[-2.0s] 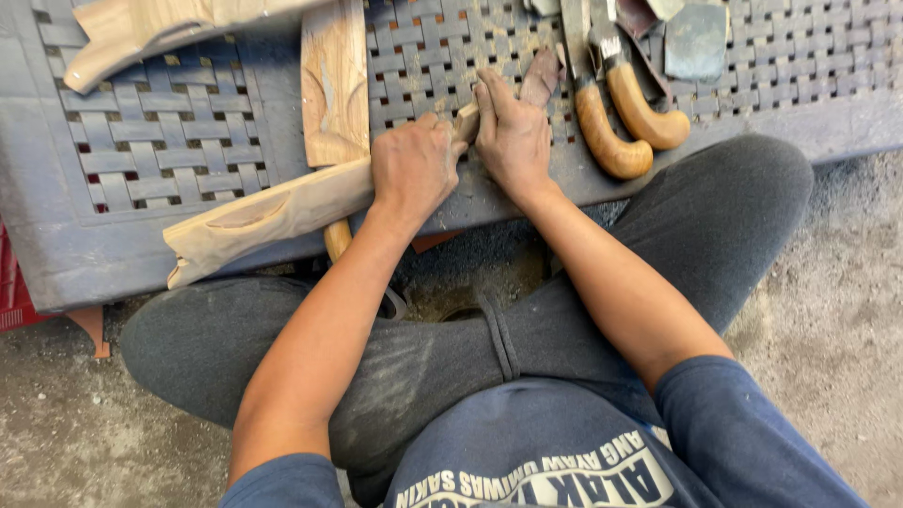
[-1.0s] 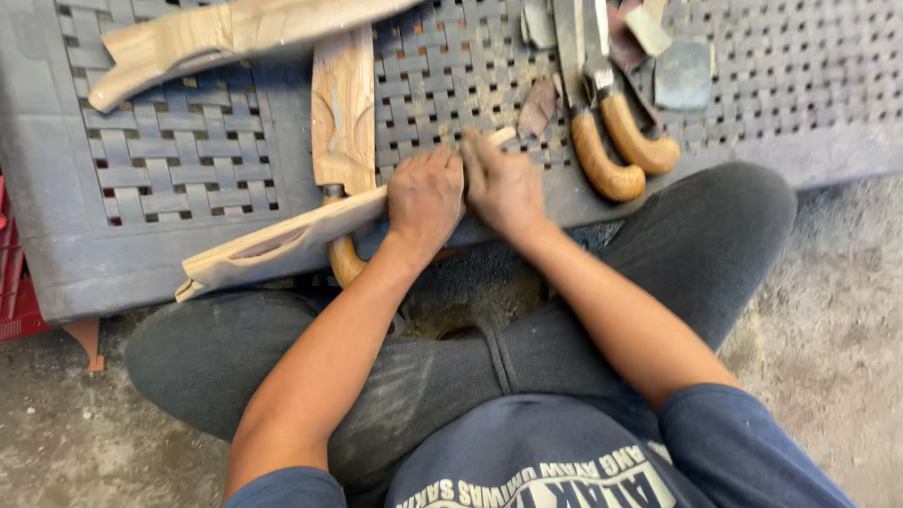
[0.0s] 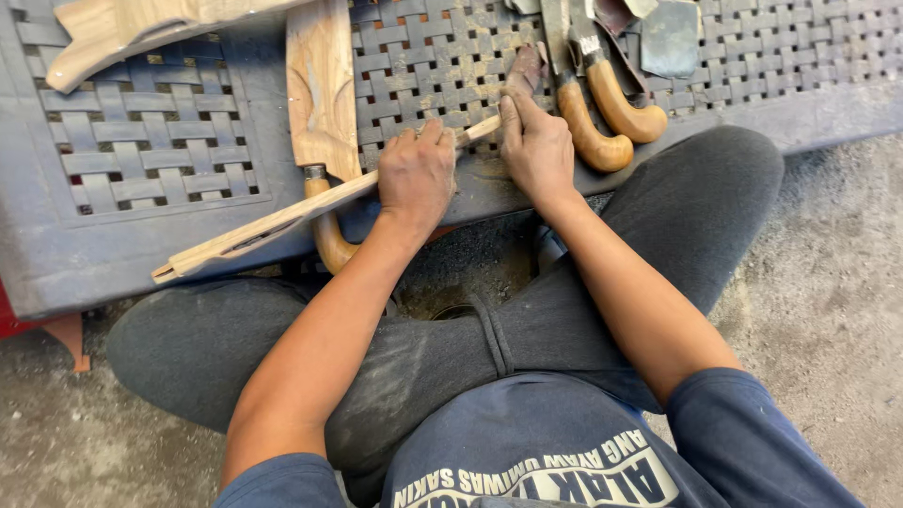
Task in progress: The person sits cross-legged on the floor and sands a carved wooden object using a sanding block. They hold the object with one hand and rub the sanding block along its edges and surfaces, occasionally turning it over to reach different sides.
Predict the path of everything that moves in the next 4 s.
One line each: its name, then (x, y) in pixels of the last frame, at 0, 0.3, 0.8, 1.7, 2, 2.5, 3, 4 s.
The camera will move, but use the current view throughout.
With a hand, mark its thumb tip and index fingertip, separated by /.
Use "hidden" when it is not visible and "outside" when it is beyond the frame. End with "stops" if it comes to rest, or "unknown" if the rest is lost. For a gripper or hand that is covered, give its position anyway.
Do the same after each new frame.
carved wooden knife sheath: (336, 196) (334, 194) (375, 182) (348, 193) (349, 216) (364, 63) (379, 60) (391, 45)
small folded sandpaper piece: hidden hidden (507, 124) (478, 174) (476, 179) (462, 129) (462, 107) hidden
left hand: (439, 157)/(438, 155) (441, 151)/(435, 150) (382, 197)/(379, 185) (373, 202)/(388, 175) (432, 258)/(398, 223) (458, 89)/(471, 79) (454, 70)/(451, 61) (477, 69)/(445, 41)
right hand: (487, 123)/(482, 123) (484, 124)/(483, 118) (510, 102)/(512, 81) (467, 128)/(470, 148) (468, 128)/(471, 152) (474, 107)/(476, 119) (467, 94)/(473, 114) (476, 88)/(482, 94)

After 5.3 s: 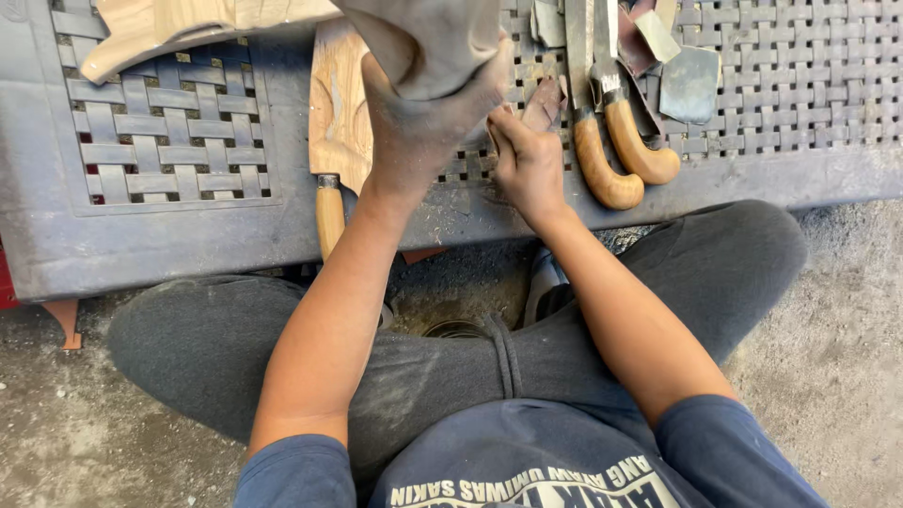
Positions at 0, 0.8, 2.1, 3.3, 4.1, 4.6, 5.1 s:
carved wooden knife sheath: (437, 54) (404, 44) (366, 58) (358, 139) (362, 126) (370, 120) (369, 122)
small folded sandpaper piece: (494, 133) (506, 144) (537, 132) hidden hidden hidden hidden
left hand: (507, 63)/(483, 42) (451, 4)/(438, 12) (452, 82)/(449, 66) (368, 126)/(337, 121) (403, 116)/(368, 115) (390, 102)/(362, 106) (384, 106)/(354, 103)
right hand: (494, 109)/(492, 103) (520, 110)/(512, 92) (536, 126)/(529, 99) (429, 79)/(405, 116) (441, 56)/(401, 95) (464, 48)/(437, 91) (474, 68)/(467, 101)

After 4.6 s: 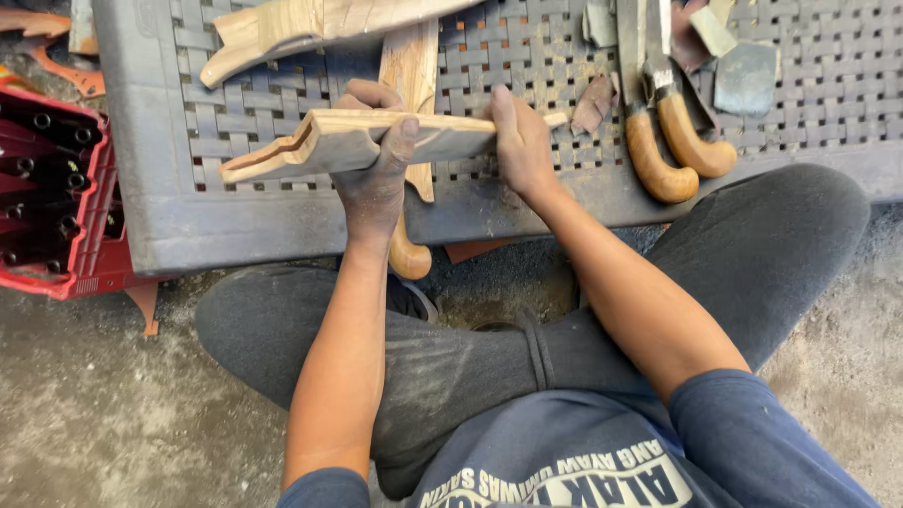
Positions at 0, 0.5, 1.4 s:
left hand: (418, 122)/(393, 126) (412, 126)/(386, 123) (292, 145)/(300, 99)
right hand: (490, 70)/(467, 110) (502, 88)/(496, 119) (485, 95)/(492, 113)

